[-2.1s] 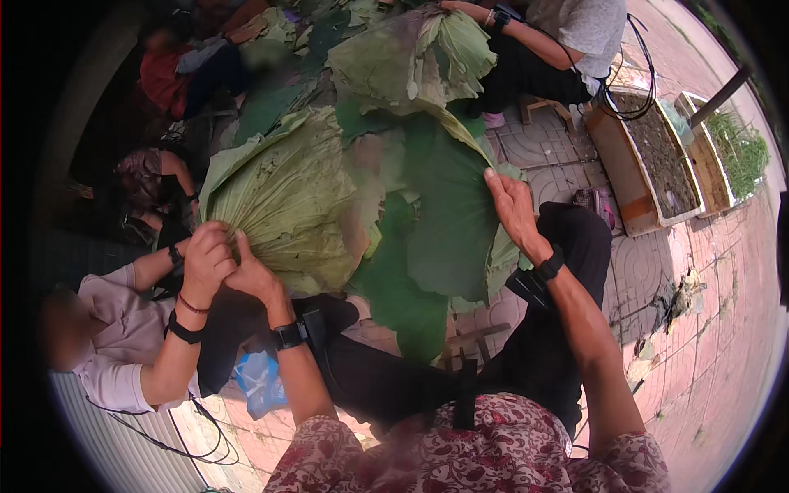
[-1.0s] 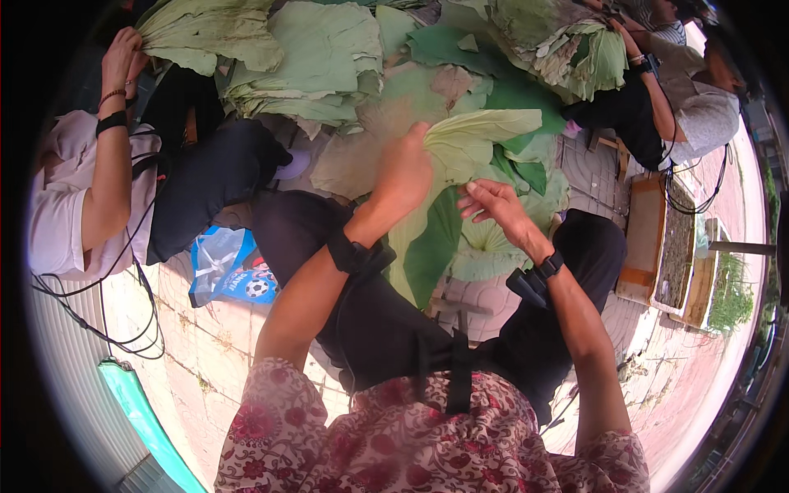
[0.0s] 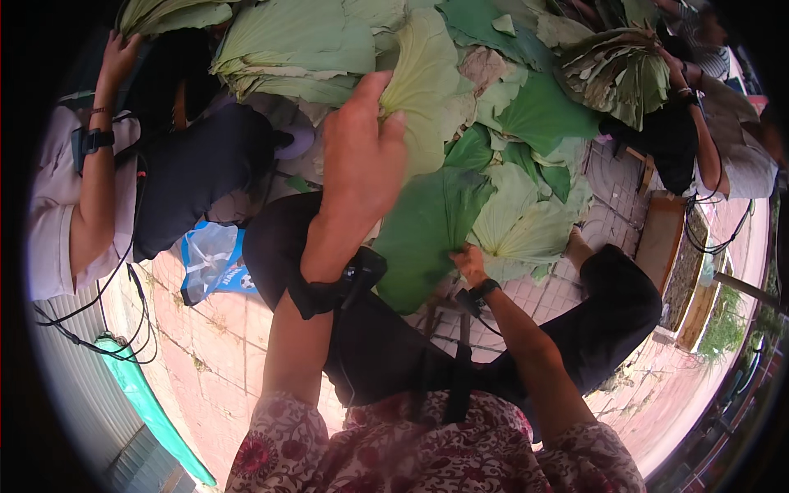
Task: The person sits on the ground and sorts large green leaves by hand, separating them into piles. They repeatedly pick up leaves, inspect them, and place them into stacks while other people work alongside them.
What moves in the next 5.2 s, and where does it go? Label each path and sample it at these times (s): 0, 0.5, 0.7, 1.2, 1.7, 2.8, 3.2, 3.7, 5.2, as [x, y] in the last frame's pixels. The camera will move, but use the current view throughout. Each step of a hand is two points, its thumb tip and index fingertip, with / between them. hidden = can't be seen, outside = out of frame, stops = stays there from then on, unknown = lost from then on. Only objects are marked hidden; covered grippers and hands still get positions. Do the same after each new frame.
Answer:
bunch of lotus leaves: [419, 92] [448, 168] [418, 206] [427, 219] [416, 268] [409, 130] [407, 139] [448, 143] [450, 127]
dark green lotus leaf: [425, 228] [457, 219] [398, 238] [398, 225] [391, 260] hidden hidden hidden hidden
large dried brown lotus leaf: [370, 141] [370, 141] [370, 141] [370, 141] [376, 142] [649, 107] [643, 146] [505, 162] [476, 163]
pale veined lotus leaf: [518, 219] [518, 219] [518, 219] [518, 219] [518, 219] [518, 219] [518, 219] [518, 219] [520, 200]
left hand: [397, 118]/[393, 81] [484, 186]/[497, 150] [509, 208]/[514, 170] [487, 278]/[506, 250] [486, 302]/[494, 296] [463, 149]/[456, 131] [452, 141]/[443, 129] [495, 156]/[479, 139] [444, 139]/[440, 111]
right hand: [449, 252]/[450, 249] [512, 186]/[512, 198] [538, 180]/[523, 188] [486, 140]/[486, 145] [417, 165]/[427, 163] [645, 156]/[654, 146] [663, 169]/[669, 158] [495, 157]/[485, 150] [500, 225]/[501, 224]

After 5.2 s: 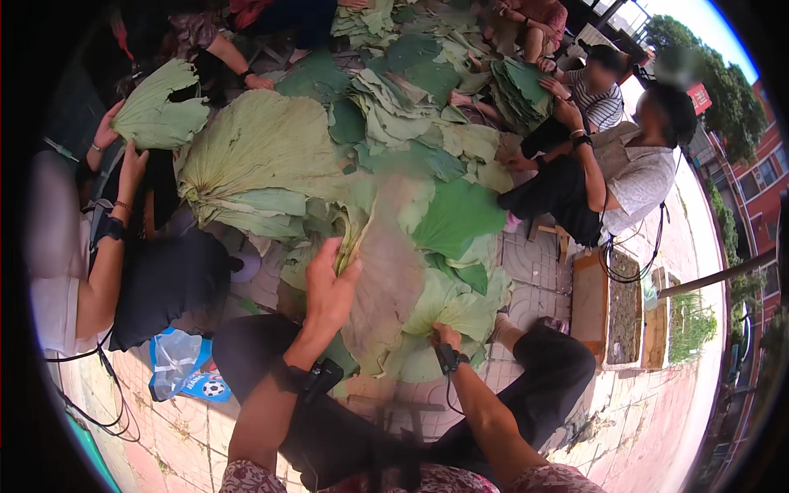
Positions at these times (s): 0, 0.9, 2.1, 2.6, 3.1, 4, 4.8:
bunch of lotus leaves: [364, 253] [388, 270] [341, 249] [350, 231] [361, 242] [411, 271] [409, 257]
large dried brown lotus leaf: [385, 277] hidden [309, 209] [316, 212] hidden hidden hidden
pale veined lotus leaf: [446, 302] [419, 278] [352, 237] [360, 222] [366, 236] hidden hidden
bright green lotus leaf: [459, 216] [459, 216] [459, 216] [461, 214] [484, 226] [440, 280] [418, 279]
left hand: [359, 263]/[355, 241] [400, 281]/[392, 260] [306, 245]/[292, 227] [312, 248]/[302, 230] [324, 238]/[311, 220] [384, 260]/[380, 234] [366, 262]/[356, 228]
right hand: [433, 327]/[434, 326] [421, 262]/[415, 267] [421, 290]/[421, 287] [428, 246]/[429, 252] [501, 239]/[502, 239] [431, 275]/[419, 255] [444, 258]/[453, 233]

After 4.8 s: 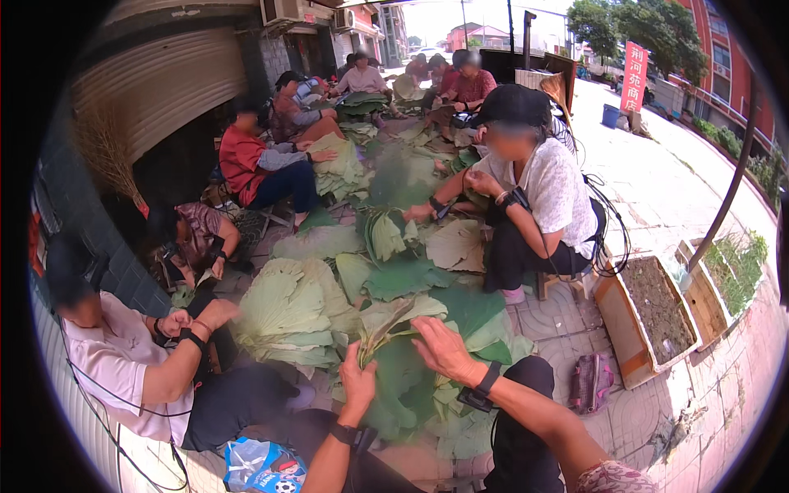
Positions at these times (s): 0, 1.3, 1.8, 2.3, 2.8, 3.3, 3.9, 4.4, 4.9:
bunch of lotus leaves: [397, 351] hidden [328, 360] [322, 370] [320, 376] [264, 315] [225, 314] stops
bright green lotus leaf: [404, 364] hidden [320, 365] [320, 375] [321, 379] [264, 320] [293, 298] stops
left hand: [371, 363]/[357, 342] [331, 338]/[329, 335] [263, 358]/[264, 356] [266, 371]/[264, 367] [269, 373]/[264, 369] [259, 375]/[250, 372] [295, 370]/[293, 365] [331, 361]/[329, 357] [327, 372]/[328, 368]
right hand: [418, 344]/[415, 324] [463, 367]/[465, 359] [475, 366]/[474, 360] [467, 371]/[468, 369] [454, 379]/[456, 375] [460, 381]/[459, 378] [463, 388]/[464, 385] [466, 391]/[466, 388] [485, 390]/[487, 387]

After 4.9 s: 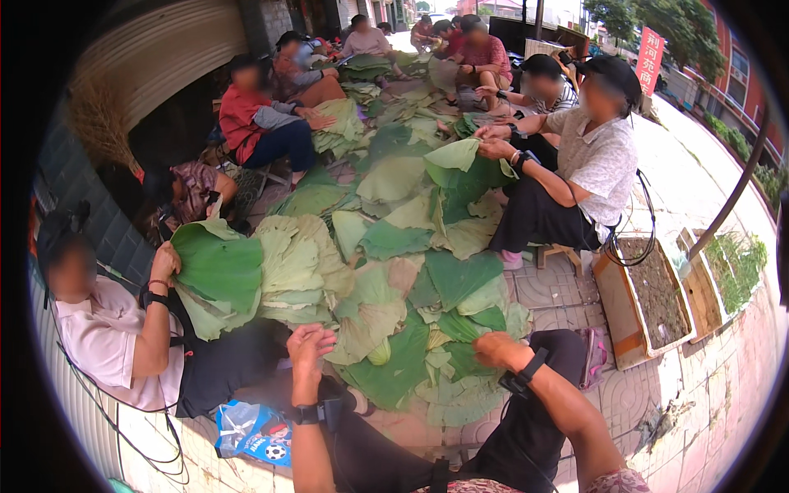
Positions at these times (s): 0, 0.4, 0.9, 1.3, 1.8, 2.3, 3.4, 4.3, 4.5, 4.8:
bunch of folded green lotus leaves: hidden hidden hidden hidden hidden hidden [344, 331] [354, 314] [348, 322] [355, 342]
left hand: [319, 331]/[320, 327] [337, 336]/[336, 333] [377, 345]/[377, 342] [377, 347]/[376, 343] [369, 348]/[370, 346] [372, 347]/[372, 346] [329, 292]/[331, 290] [311, 288]/[315, 288] [312, 286]/[314, 285] [350, 304]/[345, 300]
right hand: [480, 355]/[482, 353] [481, 354]/[484, 352] [467, 359]/[471, 356] [456, 360]/[457, 359] [457, 361]/[460, 357] [458, 361]/[461, 357] [465, 366]/[468, 363] [385, 350]/[385, 353] [406, 346]/[407, 349] [434, 328]/[436, 328]

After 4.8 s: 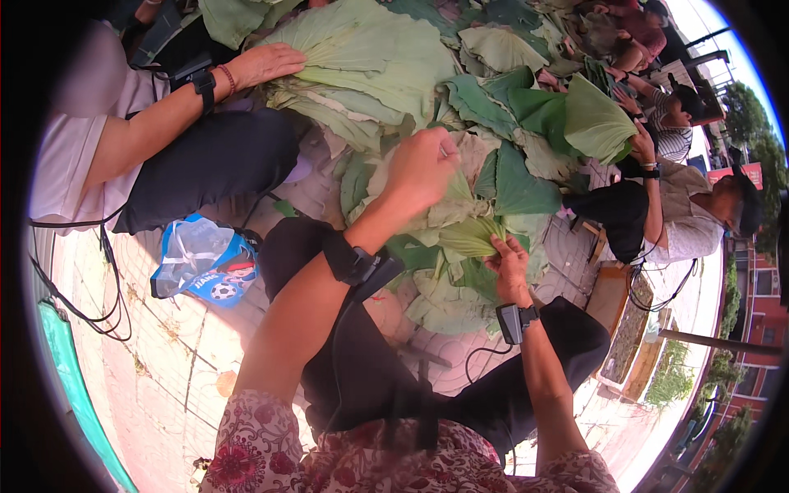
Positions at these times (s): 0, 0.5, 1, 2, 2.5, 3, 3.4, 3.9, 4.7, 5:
bunch of folded green lotus leaves: [462, 232] [448, 210] [415, 144] [438, 199] [447, 202] [450, 162] [438, 150] [407, 191] [485, 208] [520, 225]
withered olive lotus leaf: hidden [404, 248] [413, 232] [609, 310] hidden hidden hidden hidden hidden hidden
pinkish brown lotus leaf: [471, 150] [471, 150] [471, 150] [471, 150] [471, 150] [471, 150] [471, 150] [471, 150] [480, 210] [476, 229]
left hand: [457, 166]/[449, 154] [441, 165]/[440, 155] [410, 119]/[403, 115] [421, 142]/[420, 133] [431, 150]/[430, 143] [438, 141]/[432, 137] [426, 133]/[417, 129] [455, 180]/[445, 184] [472, 228]/[478, 196] [480, 209]/[486, 196]
right hand: [495, 237]/[493, 236] [503, 193]/[494, 192] [462, 230]/[462, 235] [617, 328]/[612, 328] [584, 281]/[581, 284] [466, 235]/[472, 234] [476, 218]/[482, 218] [462, 229]/[468, 221] [498, 204]/[492, 205] [524, 201]/[518, 203]

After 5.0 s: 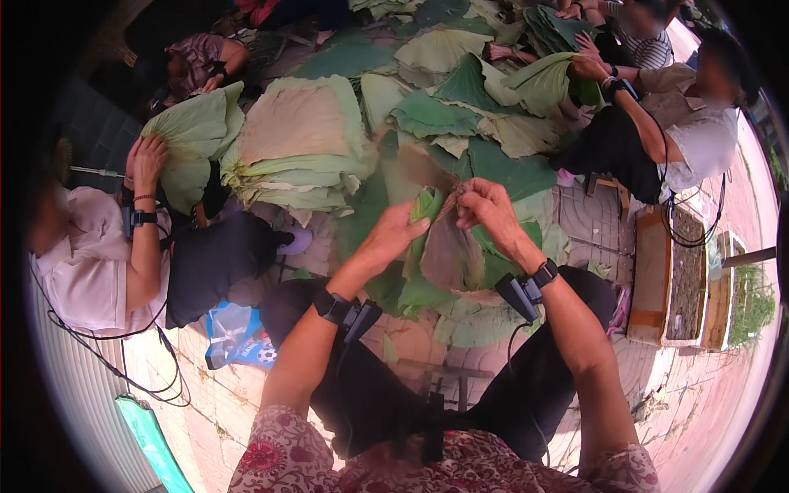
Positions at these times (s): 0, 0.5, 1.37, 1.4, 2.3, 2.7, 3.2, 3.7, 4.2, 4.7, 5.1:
bunch of folded green lotus leaves: [394, 240] [388, 245] [346, 211] [343, 211] [357, 199] [400, 232] [386, 237] [352, 210] [352, 198] stops
pinkish brown lotus leaf: [450, 240] [442, 201] [370, 175] [368, 176] [378, 147] [381, 151] [385, 156] [359, 168] [365, 160] [372, 156] [379, 148]
yellowish green lotus leaf: hidden hidden [425, 231] [425, 232] [426, 222] [423, 225] [394, 226] [364, 195] [367, 188] [371, 189] [369, 199]
dark green folded lotus leaf: hidden hidden hidden hidden hidden hidden [435, 178] [435, 178] [435, 178] [433, 188] [423, 200]
left hand: [426, 224]/[432, 208] [424, 211]/[422, 196] [312, 209]/[303, 184] [313, 206]/[305, 182] [375, 214]/[368, 192] [398, 198]/[396, 194] [362, 218]/[347, 190] [324, 218]/[316, 192] [321, 210]/[313, 184] [324, 210]/[319, 182] [328, 208]/[320, 182]
right hand: [465, 198]/[462, 202] [433, 227]/[428, 215] [450, 259]/[453, 260] [447, 262]/[451, 263] [437, 201]/[440, 200] [420, 191]/[409, 188] [431, 222]/[427, 223] [440, 230]/[440, 229] [420, 225]/[422, 224] [421, 218]/[421, 215] [470, 205]/[458, 182]

